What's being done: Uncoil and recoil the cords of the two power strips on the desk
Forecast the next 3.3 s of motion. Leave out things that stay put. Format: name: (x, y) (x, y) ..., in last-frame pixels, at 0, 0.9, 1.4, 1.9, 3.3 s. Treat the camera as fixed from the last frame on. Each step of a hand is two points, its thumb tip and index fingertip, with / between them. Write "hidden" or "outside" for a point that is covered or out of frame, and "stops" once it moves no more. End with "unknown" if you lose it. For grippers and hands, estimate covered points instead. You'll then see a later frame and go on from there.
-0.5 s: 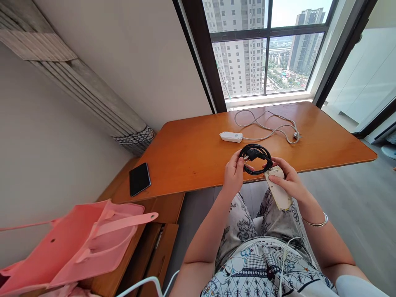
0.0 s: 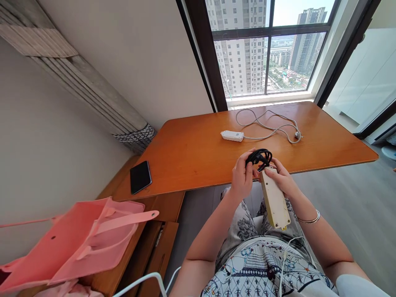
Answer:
cream-yellow power strip with black cord: (274, 196) (273, 211) (267, 208) (266, 207) (251, 177)
left hand: (253, 162)/(256, 153) (267, 192)/(276, 192) (259, 194)/(267, 193) (263, 187)/(267, 187) (259, 186)/(259, 173)
right hand: (263, 170)/(263, 159) (276, 163)/(262, 168) (274, 174)/(265, 168) (275, 169)/(269, 160) (278, 178)/(273, 167)

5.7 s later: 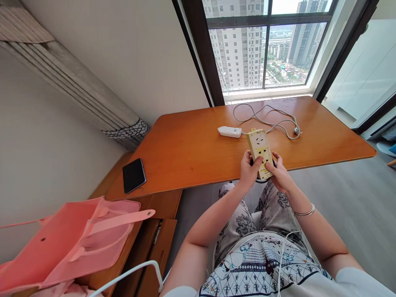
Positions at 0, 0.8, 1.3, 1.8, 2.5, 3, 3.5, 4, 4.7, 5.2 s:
cream-yellow power strip with black cord: (260, 153) (292, 114) (305, 106) (295, 109) stops
white power strip with blue sockets and pale cord: (230, 131) (230, 131) (230, 131) (225, 130) (225, 130) (226, 130) (221, 132) (209, 133) (228, 161) (255, 186)
left hand: (263, 155)/(257, 155) (249, 146)/(250, 139) (250, 146)/(249, 136) (246, 147)/(245, 141) (246, 146)/(245, 140) (245, 145)/(245, 141) (239, 144)/(238, 143) (220, 142)/(219, 142) (229, 139)/(222, 146) (233, 140)/(229, 156)
right hand: (265, 162)/(268, 150) (295, 122)/(297, 121) (305, 104)/(307, 108) (302, 106)/(309, 111) (304, 119)/(311, 114) (294, 119)/(297, 118) (274, 153)/(270, 150) (318, 150)/(316, 149) (268, 148)/(266, 138) (261, 154)/(256, 155)

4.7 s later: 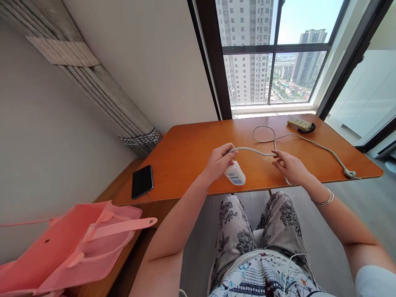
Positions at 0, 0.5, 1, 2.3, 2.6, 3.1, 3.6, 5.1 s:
white power strip with blue sockets and pale cord: (235, 172) (260, 199) (247, 188) (247, 221) (249, 227) (243, 224) (245, 227) (242, 202)
left hand: (237, 152)/(230, 158) (242, 154)/(237, 168) (259, 182)/(255, 183) (263, 178)/(261, 181) (257, 174)/(251, 185) (251, 173)/(248, 184) (251, 175)/(244, 190) (219, 164)/(220, 179)
right hand: (273, 162)/(271, 152) (266, 168)/(261, 169) (266, 181)/(259, 170) (260, 169)/(268, 174) (263, 172)/(265, 174) (271, 171)/(268, 175) (269, 172)/(268, 177) (277, 181)/(271, 173)

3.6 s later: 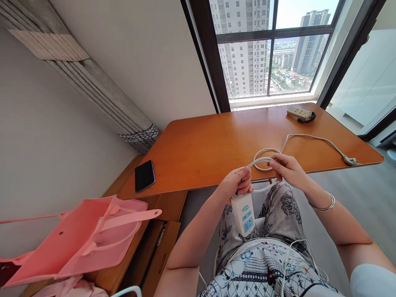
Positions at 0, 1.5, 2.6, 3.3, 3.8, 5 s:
white power strip with blue sockets and pale cord: (244, 214) (241, 191) (239, 216) (244, 214) (248, 208) (249, 211)
left hand: (249, 164)/(243, 179) (215, 154)/(217, 170) (239, 162)/(237, 178) (241, 152)/(247, 163) (235, 149)/(240, 164) (243, 160)/(248, 170)
right hand: (267, 161)/(266, 167) (276, 171)/(269, 163) (257, 168)/(258, 167) (268, 164)/(264, 160) (265, 172)/(259, 163) (263, 158)/(261, 161)

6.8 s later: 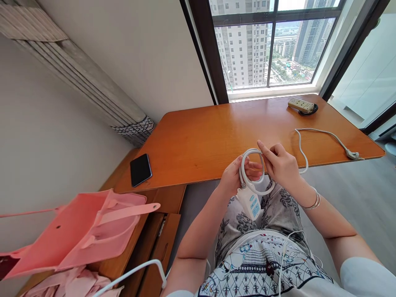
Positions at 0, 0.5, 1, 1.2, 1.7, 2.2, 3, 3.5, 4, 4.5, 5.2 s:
white power strip with blue sockets and pale cord: (249, 203) (249, 211) (248, 212) (249, 209) (247, 209) (248, 209) (250, 193) (250, 195) (240, 177) (232, 178) (243, 209)
left hand: (244, 154)/(246, 163) (248, 157)/(250, 169) (247, 160)/(249, 169) (247, 158)/(247, 170) (249, 156)/(245, 169) (249, 161)/(243, 174) (232, 152)/(232, 168) (235, 164)/(241, 171) (208, 154)/(222, 157) (227, 152)/(231, 142) (230, 160)/(231, 170)
right hand: (264, 155)/(256, 142) (260, 162)/(251, 147) (262, 161)/(255, 158) (265, 159)/(261, 163) (267, 151)/(262, 163) (266, 154)/(264, 168) (270, 158)/(256, 164) (261, 161)/(257, 163) (269, 169)/(268, 164) (270, 177)/(265, 172) (265, 164)/(259, 168)

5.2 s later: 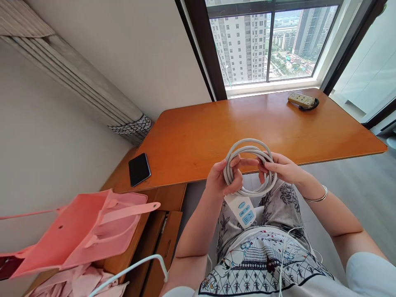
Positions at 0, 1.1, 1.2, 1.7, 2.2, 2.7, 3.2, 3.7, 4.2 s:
white power strip with blue sockets and pale cord: (242, 209) (234, 182) (236, 181) (220, 175) (231, 190) (225, 177) (240, 209) (247, 216) (243, 210)
left hand: (227, 159)/(229, 169) (193, 143)/(206, 158) (198, 146)/(210, 157) (195, 155)/(201, 150) (178, 148)/(201, 164) (209, 148)/(208, 155) (245, 170)/(258, 179) (243, 177)/(245, 185) (240, 171)/(242, 177)
right hand: (264, 163)/(258, 166) (262, 185)/(255, 178) (263, 190)/(255, 174) (260, 193)/(256, 189) (247, 185)/(242, 183) (268, 191)/(255, 183) (251, 169)/(248, 165) (269, 157)/(252, 166) (261, 158)/(251, 172)

